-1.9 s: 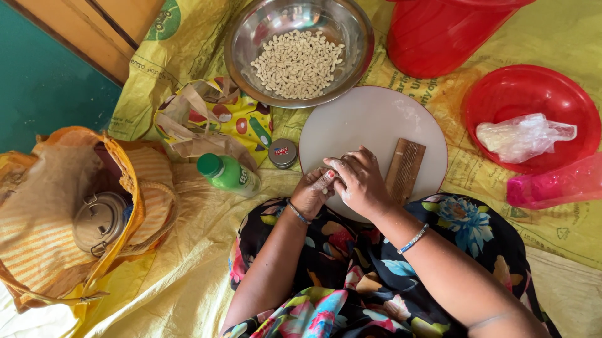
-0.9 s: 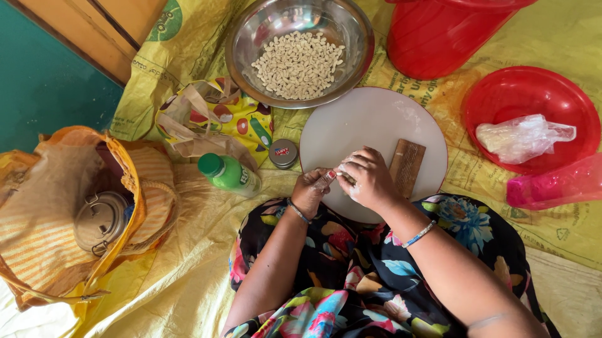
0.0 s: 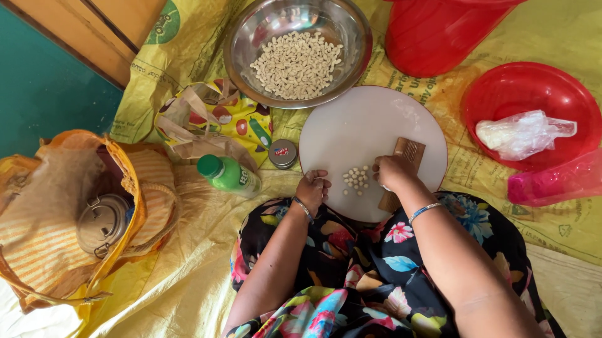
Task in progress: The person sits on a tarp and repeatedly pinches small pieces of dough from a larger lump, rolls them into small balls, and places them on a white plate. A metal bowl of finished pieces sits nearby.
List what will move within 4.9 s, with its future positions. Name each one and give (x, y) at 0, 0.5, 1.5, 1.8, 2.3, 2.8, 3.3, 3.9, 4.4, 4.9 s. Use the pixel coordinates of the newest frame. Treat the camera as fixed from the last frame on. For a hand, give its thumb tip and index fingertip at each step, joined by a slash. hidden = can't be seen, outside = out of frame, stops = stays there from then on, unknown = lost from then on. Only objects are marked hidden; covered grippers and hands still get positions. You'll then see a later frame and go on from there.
small dough ball: hidden hidden hidden hidden (341, 175) (338, 175) (335, 172) (333, 173) (339, 176) (329, 171)
left hand: (321, 181)/(326, 175) (325, 180)/(331, 175) (330, 171)/(335, 175) (339, 179)/(338, 169) (337, 179)/(342, 166) (335, 178)/(338, 167) (331, 175)/(334, 172) (330, 174)/(334, 176) (336, 178)/(339, 180) (324, 171)/(328, 174)
right hand: (379, 177)/(379, 171) (374, 179)/(366, 170) (339, 176)/(343, 170) (338, 172)/(338, 170) (346, 168)/(340, 171) (343, 175)/(339, 174) (340, 175)/(340, 172) (337, 174)/(340, 171) (344, 176)/(339, 170) (333, 174)/(337, 172)

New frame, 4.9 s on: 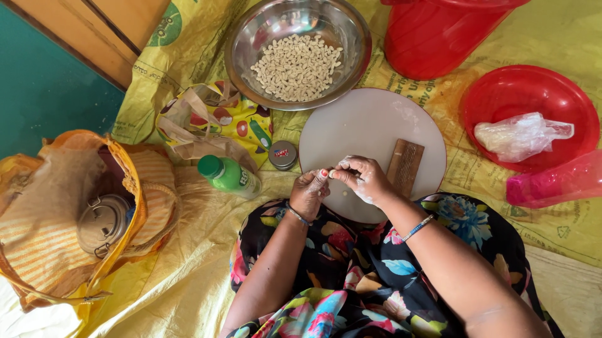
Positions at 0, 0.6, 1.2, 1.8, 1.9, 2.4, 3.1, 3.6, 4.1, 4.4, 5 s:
small dough ball: (329, 172) (332, 172) (334, 172) (338, 172) (339, 172) (337, 176) (374, 176) hidden hidden hidden hidden
left hand: (324, 171)/(328, 175) (331, 175)/(330, 168) (332, 175)/(338, 172) (332, 175)/(336, 175) (331, 176)/(336, 176) (334, 178)/(336, 180) (323, 181)/(331, 180) (332, 184)/(339, 167) (337, 180)/(343, 180) (335, 179)/(338, 181) (332, 178)/(335, 182)
right hand: (334, 175)/(337, 173) (337, 168)/(334, 169) (338, 176)/(339, 165) (339, 180)/(330, 167) (340, 179)/(331, 169) (340, 178)/(342, 173) (388, 177)/(378, 171) (349, 178)/(348, 173) (342, 183)/(343, 178) (341, 183)/(339, 174) (345, 170)/(345, 167)

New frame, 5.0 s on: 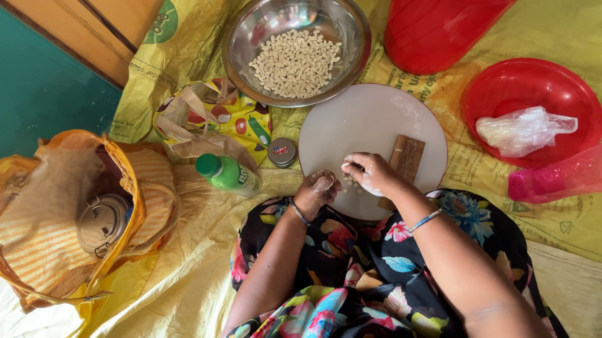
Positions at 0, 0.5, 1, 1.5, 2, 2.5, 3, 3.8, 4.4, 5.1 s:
lump of pale dough: (328, 183) (315, 168) (317, 170) (316, 169) (317, 165) (320, 165) (316, 165) (342, 170) (328, 177) (321, 165)
small dough ball: (344, 166) hidden hidden hidden hidden hidden (314, 186) hidden hidden hidden
left hand: (330, 176)/(334, 181) (277, 157)/(316, 150) (270, 152)/(313, 141) (268, 155)/(313, 141) (267, 158)/(310, 139) (272, 161)/(315, 143) (298, 156)/(308, 143) (339, 173)/(337, 159) (328, 167)/(335, 159) (270, 159)/(313, 140)
right hand: (343, 168)/(344, 165) (309, 192)/(308, 187) (317, 204)/(294, 173) (319, 213)/(293, 180) (328, 204)/(299, 174) (324, 194)/(299, 164) (317, 190)/(312, 177) (375, 164)/(364, 154) (345, 161)/(345, 158) (332, 192)/(301, 169)

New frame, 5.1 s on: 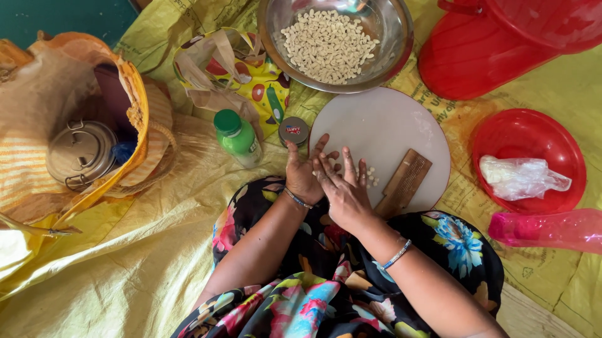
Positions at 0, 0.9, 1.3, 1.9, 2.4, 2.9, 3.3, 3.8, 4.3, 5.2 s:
lump of pale dough: (332, 163) (323, 174) (320, 178) (323, 178) (331, 165) (331, 166) (331, 167) (328, 165) (324, 163) (327, 168)
left hand: (284, 141)/(329, 135) (284, 148)/(325, 144) (328, 166)/(326, 155) (326, 166)/(332, 163) (291, 143)/(331, 145) (280, 153)/(302, 144) (282, 149)/(325, 141) (284, 150)/(324, 144) (274, 145)/(318, 134) (297, 146)/(323, 145)
right hand: (337, 193)/(315, 161) (328, 191)/(310, 166) (361, 172)/(358, 168) (373, 181)/(371, 171) (321, 185)/(320, 179) (326, 206)/(311, 168) (334, 200)/(317, 163) (332, 211)/(313, 172) (337, 207)/(316, 170) (323, 191)/(323, 183)

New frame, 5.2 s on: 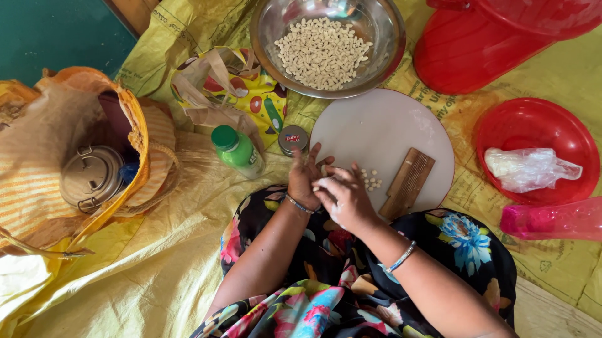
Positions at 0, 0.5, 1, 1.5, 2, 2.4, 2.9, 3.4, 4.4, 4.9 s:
lump of pale dough: (325, 170) (332, 173) (348, 182) (344, 180) (326, 169) hidden hidden hidden hidden (327, 172)
small dough ball: (316, 189) (341, 163) (364, 139) stops
left hand: (292, 152)/(319, 148) (332, 178)/(333, 169) (346, 181)/(342, 169) (344, 179)/(344, 166) (306, 148)/(332, 154) (274, 152)/(314, 146) (275, 152)/(320, 144) (281, 151)/(325, 145) (283, 148)/(321, 145) (329, 178)/(331, 165)
right hand: (320, 193)/(320, 185) (376, 175)/(380, 171) (351, 192)/(347, 176) (351, 181)/(355, 178) (326, 186)/(326, 180) (331, 202)/(309, 173) (337, 200)/(312, 168) (334, 198)/(312, 165) (320, 196)/(312, 185) (374, 176)/(377, 171)

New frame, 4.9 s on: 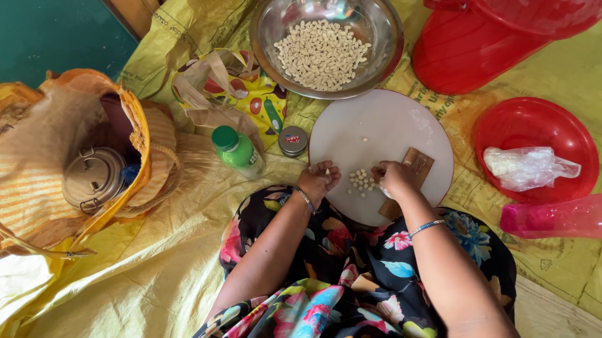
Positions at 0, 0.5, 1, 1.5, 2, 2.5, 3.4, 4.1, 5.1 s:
lump of pale dough: (327, 172) (343, 177) (343, 181) hidden hidden hidden hidden (328, 171) hidden
small dough ball: hidden hidden hidden (348, 172) hidden hidden hidden (372, 175) hidden
left hand: (329, 178)/(331, 165) (344, 177)/(339, 166) (344, 180)/(339, 165) (335, 174)/(340, 172) (272, 149)/(313, 145) (275, 152)/(317, 146) (278, 151)/(321, 144) (327, 177)/(331, 165) (339, 177)/(338, 171)
right hand: (374, 176)/(377, 171) (351, 189)/(344, 172) (351, 184)/(353, 177) (346, 178)/(347, 174) (324, 202)/(309, 183) (325, 212)/(305, 180) (329, 207)/(308, 177) (377, 176)/(375, 173) (347, 176)/(348, 173)

